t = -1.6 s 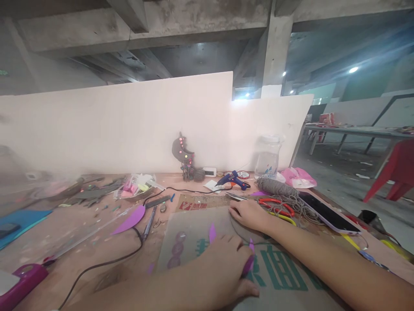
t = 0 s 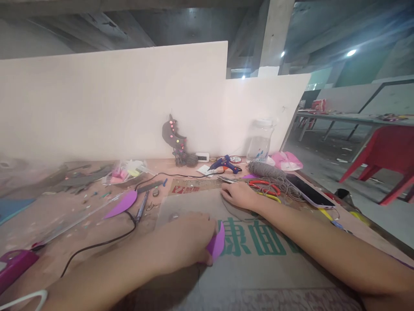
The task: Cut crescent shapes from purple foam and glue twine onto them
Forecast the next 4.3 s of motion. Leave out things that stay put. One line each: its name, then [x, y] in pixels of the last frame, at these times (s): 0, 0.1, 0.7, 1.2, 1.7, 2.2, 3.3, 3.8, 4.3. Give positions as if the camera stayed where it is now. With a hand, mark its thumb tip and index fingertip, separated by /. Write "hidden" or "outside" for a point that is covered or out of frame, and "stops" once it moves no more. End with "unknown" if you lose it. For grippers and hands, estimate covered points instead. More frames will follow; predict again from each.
purple foam crescent: [218, 243] [218, 244] [212, 248] [214, 245] [223, 243] [221, 228] [210, 174] [213, 176] [218, 190]
piece of gray twine: [228, 210] [228, 211] [228, 209] [227, 209] [227, 208] [237, 215] [227, 193] [228, 194] [231, 195]
left hand: [209, 262]/[210, 243] [207, 261]/[204, 244] [200, 271]/[204, 245] [205, 263]/[228, 219] [220, 258]/[240, 219] [223, 219]/[233, 192] [207, 173]/[197, 190] [203, 164]/[203, 177] [200, 174]/[211, 165]
right hand: [222, 191]/[226, 194] [222, 190]/[226, 194] [222, 191]/[226, 193] [222, 191]/[225, 193] [222, 191]/[226, 193] [221, 190]/[223, 190] [225, 163]/[221, 182] [218, 174]/[225, 183] [219, 173]/[225, 186]

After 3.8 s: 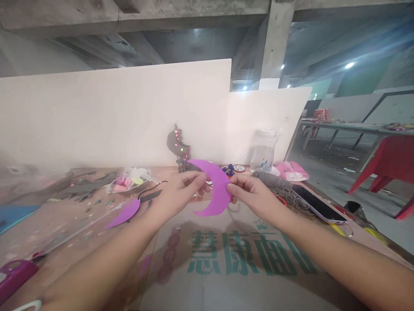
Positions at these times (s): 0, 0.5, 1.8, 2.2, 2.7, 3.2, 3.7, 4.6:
purple foam crescent: [219, 187] [223, 202] [219, 192] [208, 193] [204, 197] [215, 214] [216, 218] [221, 235]
blue hot glue gun: [228, 169] [228, 169] [228, 169] [228, 169] [228, 169] [228, 169] [226, 172] [249, 200]
piece of gray twine: [234, 207] [237, 209] [233, 211] [234, 208] [231, 213] [228, 216] stops
left hand: [209, 175]/[208, 188] [205, 185]/[217, 176] [211, 179]/[213, 186] [208, 181]/[204, 181] [206, 184]/[201, 175] [218, 204]/[211, 193] [216, 197]/[212, 210] [220, 218]/[214, 229]
right hand: [224, 186]/[230, 195] [225, 185]/[231, 198] [224, 186]/[229, 195] [241, 192]/[238, 192] [236, 207]/[237, 210] [241, 182]/[243, 185] [228, 181]/[230, 176] [242, 209]/[244, 211]

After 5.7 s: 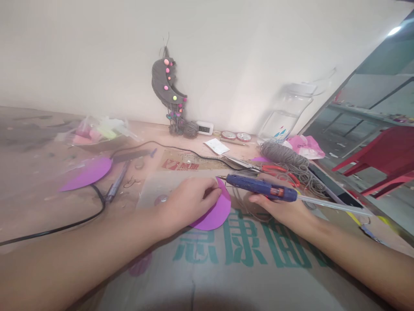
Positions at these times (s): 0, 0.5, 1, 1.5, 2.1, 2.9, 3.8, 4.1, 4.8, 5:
blue hot glue gun: [261, 187] [260, 187] [259, 188] [259, 187] [262, 182] [236, 130] [237, 139] stops
piece of gray twine: [243, 208] [243, 208] [243, 208] [243, 208] [243, 208] [243, 208] [243, 208] [253, 204] [273, 194] [278, 193]
right hand: [246, 195]/[259, 197] [243, 195]/[262, 198] [244, 195]/[261, 197] [243, 195]/[259, 195] [248, 188]/[258, 191] [234, 136]/[235, 138] [259, 186]/[242, 190] [243, 201]/[241, 207] [259, 176]/[253, 180] [300, 147]/[295, 150]

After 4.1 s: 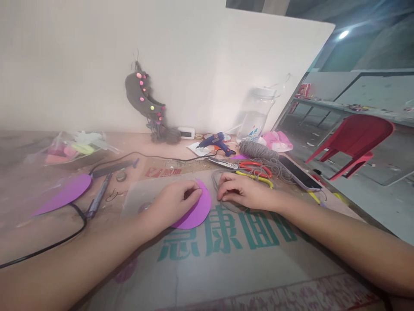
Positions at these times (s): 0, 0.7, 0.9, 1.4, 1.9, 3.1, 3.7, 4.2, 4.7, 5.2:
purple foam crescent: [201, 209] [201, 210] [201, 210] [203, 215] [205, 220] [205, 219] [204, 223] [202, 225] stops
piece of gray twine: [221, 198] [226, 186] [221, 185] [227, 214] [222, 214] stops
left hand: [201, 190]/[193, 201] [201, 191]/[195, 202] [200, 192]/[195, 202] [203, 196]/[197, 208] [205, 201]/[203, 210] [205, 201]/[205, 209] [206, 198]/[204, 205] [205, 191]/[201, 198] [203, 194]/[201, 200] [197, 193]/[201, 192]
right hand: [222, 197]/[220, 203] [229, 173]/[225, 177] [253, 146]/[251, 148] [216, 186]/[214, 189] [216, 191]/[215, 194] [213, 190]/[213, 191] [212, 193]/[211, 196] stops

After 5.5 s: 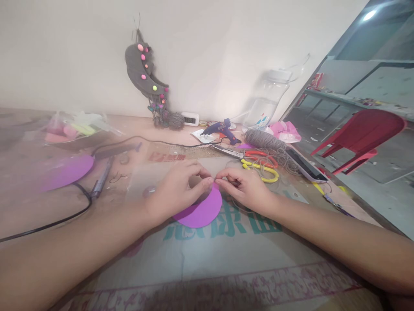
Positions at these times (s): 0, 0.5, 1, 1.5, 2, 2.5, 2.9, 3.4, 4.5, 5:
purple foam crescent: [208, 210] [207, 210] [207, 210] [207, 213] [207, 209] [210, 205] [213, 194] [212, 191] [211, 166] [203, 151]
piece of gray twine: [232, 201] [232, 201] [232, 201] [233, 200] [224, 176] [224, 175] [227, 168] [229, 166] hidden hidden
left hand: [213, 179]/[209, 185] [210, 178]/[208, 185] [211, 179]/[209, 182] [210, 179]/[208, 184] [206, 173]/[204, 180] [205, 173]/[210, 171] [207, 173]/[201, 177] [200, 162]/[188, 180] [205, 170]/[206, 160] [209, 177]/[214, 158]
right hand: [218, 182]/[216, 184] [218, 182]/[216, 184] [218, 183]/[216, 184] [220, 177]/[221, 181] [225, 176]/[231, 183] [220, 184]/[226, 193] [225, 177]/[231, 185] [226, 172]/[233, 182] [215, 165]/[220, 174] [211, 173]/[203, 178]

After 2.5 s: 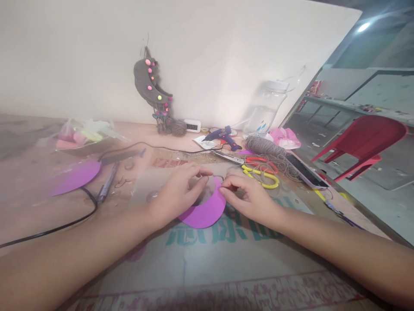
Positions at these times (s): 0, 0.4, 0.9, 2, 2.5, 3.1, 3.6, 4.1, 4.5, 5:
purple foam crescent: [211, 210] [215, 199] [213, 196] [213, 172] [204, 158] [214, 180] [219, 178] [220, 180] [218, 179] [214, 180]
blue hot glue gun: [222, 135] [222, 135] [222, 135] [222, 135] [222, 135] [222, 135] [222, 134] [227, 127] [252, 126] [240, 165]
piece of gray twine: [224, 181] [228, 174] [229, 172] hidden hidden [221, 150] [235, 202] [231, 204] [230, 201] [233, 207]
left hand: [207, 178]/[211, 177] [208, 178]/[202, 183] [201, 168]/[190, 186] [207, 176]/[207, 166] [210, 183]/[215, 164] [198, 161]/[203, 163] [200, 164]/[205, 168] [202, 165]/[207, 171] stops
right hand: [221, 189]/[227, 198] [226, 182]/[232, 191] [227, 178]/[234, 188] [216, 171]/[221, 180] [212, 179]/[204, 184] [241, 138]/[247, 154] [227, 145]/[227, 137] [226, 134]/[231, 131] [238, 137]/[238, 145] [230, 174]/[231, 174]

